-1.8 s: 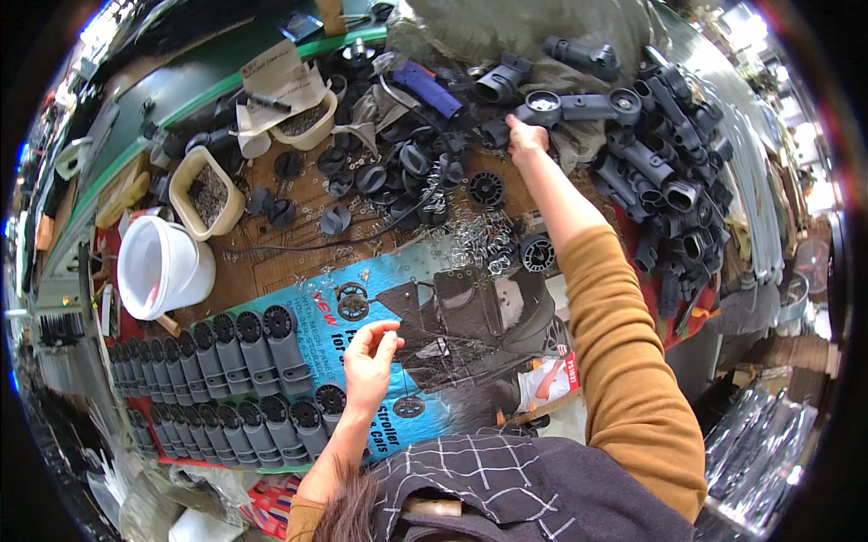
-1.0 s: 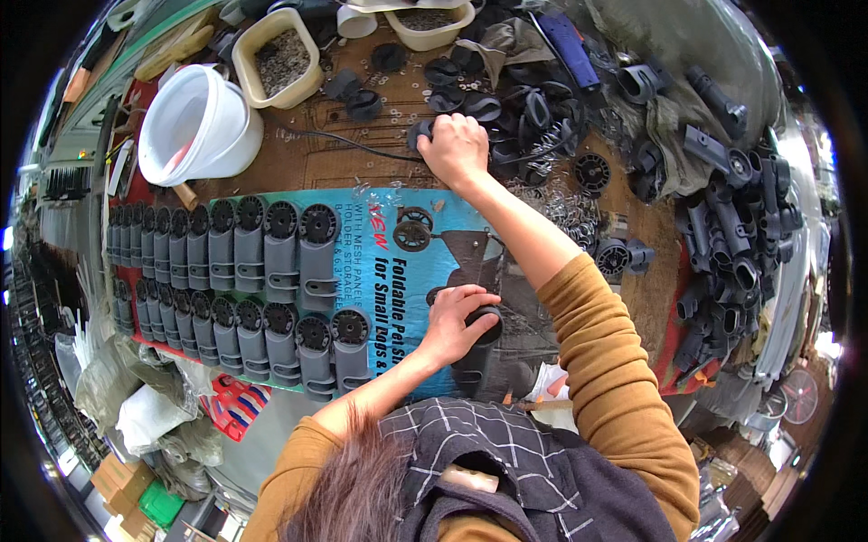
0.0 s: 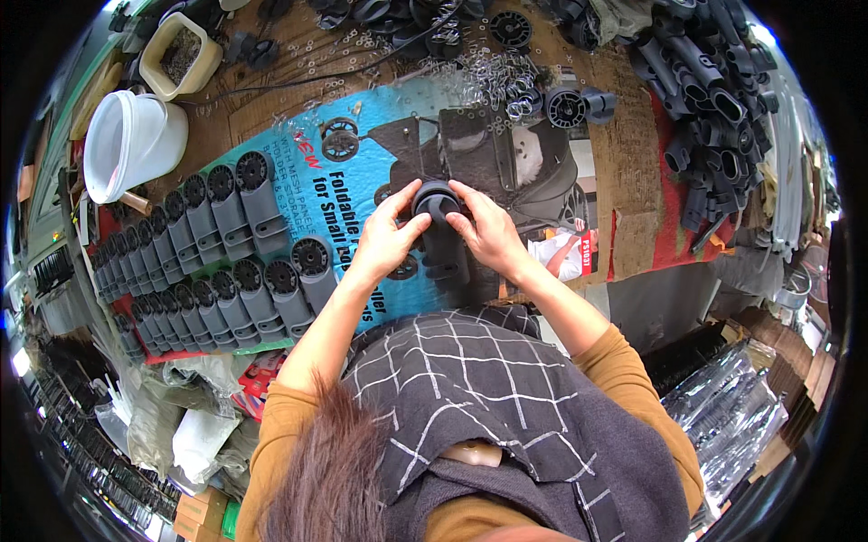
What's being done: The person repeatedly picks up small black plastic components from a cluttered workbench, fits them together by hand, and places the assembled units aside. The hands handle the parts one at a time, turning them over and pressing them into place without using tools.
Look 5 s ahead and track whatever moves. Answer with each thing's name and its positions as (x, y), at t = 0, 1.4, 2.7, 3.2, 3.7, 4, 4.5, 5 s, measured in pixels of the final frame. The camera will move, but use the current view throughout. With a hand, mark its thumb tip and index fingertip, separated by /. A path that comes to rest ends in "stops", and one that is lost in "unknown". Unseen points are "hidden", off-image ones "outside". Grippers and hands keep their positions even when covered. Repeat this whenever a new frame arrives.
gray plastic joint housing: (442, 244) (448, 238) (466, 239) (532, 228) (577, 235) stops
round black ridged cap: (437, 205) (454, 188) (484, 200) (553, 212) (596, 207) stops
gray plastic joint housing: outside outside outside outside outside outside (419, 200) (442, 248)
round black ridged cap: (371, 11) (371, 11) (371, 11) (371, 11) (371, 11) (371, 11) (371, 11) (382, 74)
left hand: (428, 216)/(416, 183) (411, 182)/(420, 160) (422, 163)/(453, 163) (521, 166)/(530, 187) (452, 174)/(455, 169) (426, 153)/(433, 150) (413, 146)/(410, 137) (399, 154)/(391, 140)
right hand: (449, 214)/(455, 182) (443, 264)/(435, 224) (471, 201)/(483, 195) (506, 249)/(559, 208) (535, 37)/(563, 3) outside (439, 81)/(446, 69) (411, 74)/(390, 70)

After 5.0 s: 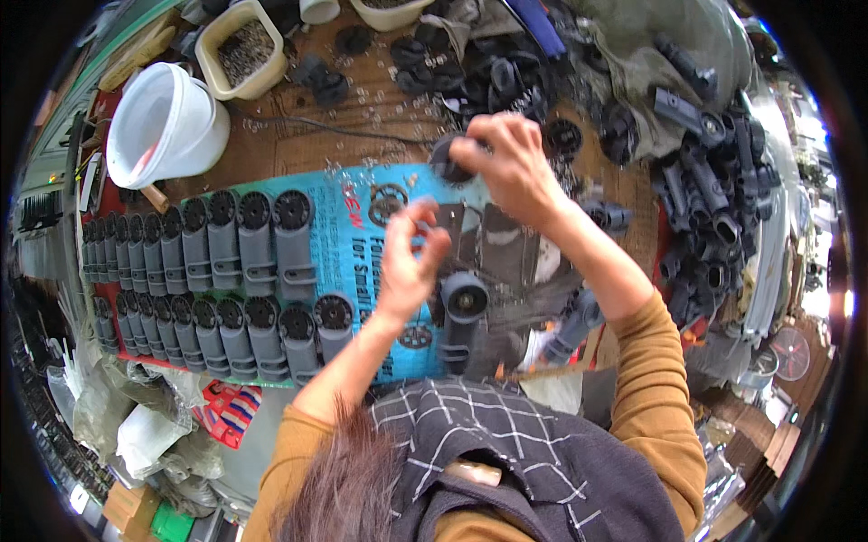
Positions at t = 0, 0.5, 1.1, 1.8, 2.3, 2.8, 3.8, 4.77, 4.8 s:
gray plastic joint housing: (572, 328) (572, 328) (572, 328) (572, 328) (572, 328) (572, 328) (572, 328) (570, 405) (565, 403)
round black ridged cap: (596, 309) (596, 309) (596, 309) (596, 309) (596, 309) (596, 309) (596, 309) (595, 399) (589, 398)
gray plastic joint housing: (461, 322) (461, 322) (454, 325) (456, 340) (478, 337) (479, 353) (505, 364) (566, 418) (562, 416)
round black ridged cap: (452, 159) (462, 299) (458, 288) (455, 298) (485, 293) (495, 311) (521, 304) (591, 419) (585, 416)
left hand: (450, 242)/(440, 221) (452, 304)/(435, 310) (443, 294)/(438, 265) (455, 318)/(441, 283) (456, 285)/(465, 256) (453, 272)/(490, 283) (524, 345)/(513, 280) (530, 338)/(536, 308) (525, 332)/(529, 305)
right hand: (478, 167)/(461, 157) (474, 303)/(485, 306) (465, 293)/(470, 274) (460, 300)/(470, 280) (465, 359)/(464, 323) (498, 340)/(515, 317) (519, 347)/(525, 325) (559, 415)/(559, 400) (558, 410)/(557, 400)

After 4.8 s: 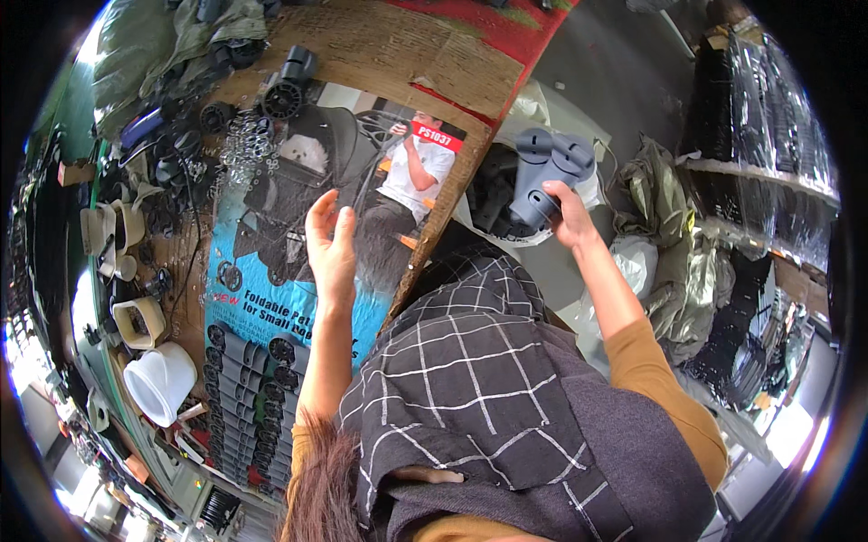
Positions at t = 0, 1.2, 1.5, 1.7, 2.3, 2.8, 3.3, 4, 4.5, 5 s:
gray plastic joint housing: hidden outside (328, 184) (309, 254) (316, 249) stops
crumpled gray-beige bag: hidden (133, 190) (133, 190) (133, 190) (133, 190) (133, 190) (133, 190) (133, 190) (120, 215) (147, 248)
small cluster of black caps: (160, 284) (160, 284) (160, 284) (160, 284) (171, 254) (194, 229) stops
round black ridged cap: (145, 254) (145, 254) (145, 254) (145, 254) (159, 231) (162, 223) stops
round black ridged cap: hidden hidden hidden hidden hidden hidden (127, 289) (157, 257) hidden hidden
left hand: (352, 209)/(336, 191) (284, 226)/(283, 217) (260, 204)/(264, 191) (277, 234)/(278, 224) (164, 219)/(157, 231) (180, 230)/(168, 240) (146, 268)/(138, 278) (165, 262)/(158, 265) (139, 237)/(149, 221) (143, 253)/(140, 250)
right hand: (537, 188)/(530, 181) outside (363, 160)/(352, 186) (306, 204)/(300, 206) (163, 185)/(161, 185) (185, 175)/(183, 177) (197, 186)/(193, 190) (168, 183)/(167, 185) (136, 208)/(129, 210) (138, 215)/(127, 206)

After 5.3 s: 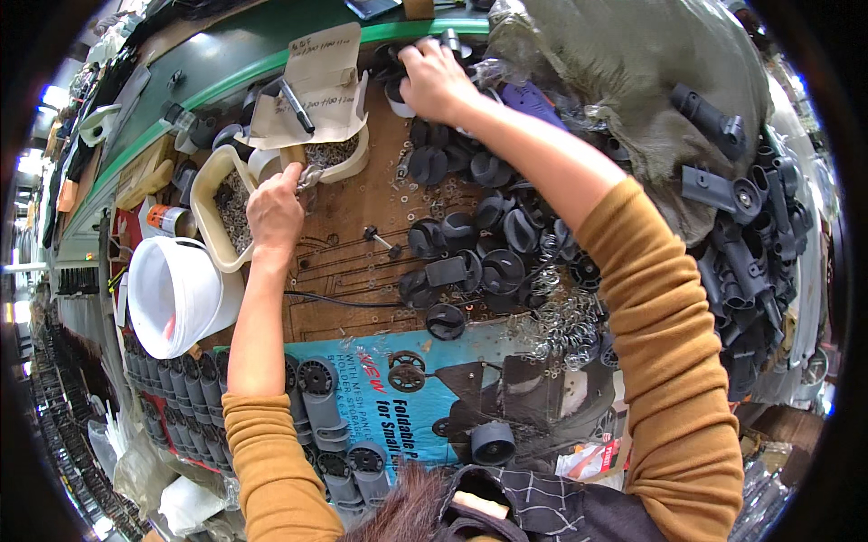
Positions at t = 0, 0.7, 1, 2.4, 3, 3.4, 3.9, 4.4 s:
crumpled gray-beige bag: (306, 179) (444, 275) (368, 235) (319, 233) stops
small white cup of screws: (399, 98) (399, 98) (399, 98) (412, 124) (420, 102) (412, 126) stops
bunch of black plastic caps: (434, 115) (456, 133) (454, 137) (454, 137) (500, 183) (500, 213) stops
left hand: (291, 183)/(301, 170) (439, 293)/(445, 256) (371, 263)/(359, 222) (405, 151)/(403, 145) (410, 114)/(411, 116) (417, 225)/(411, 202) (477, 433)/(470, 407) (480, 437)/(478, 411)
right hand: (407, 80)/(405, 60) (435, 102)/(443, 96) (411, 83)/(414, 80) (373, 96)/(375, 84) (494, 236)/(476, 210) (585, 326)/(588, 310) (507, 435)/(510, 414) (504, 290)/(497, 278)

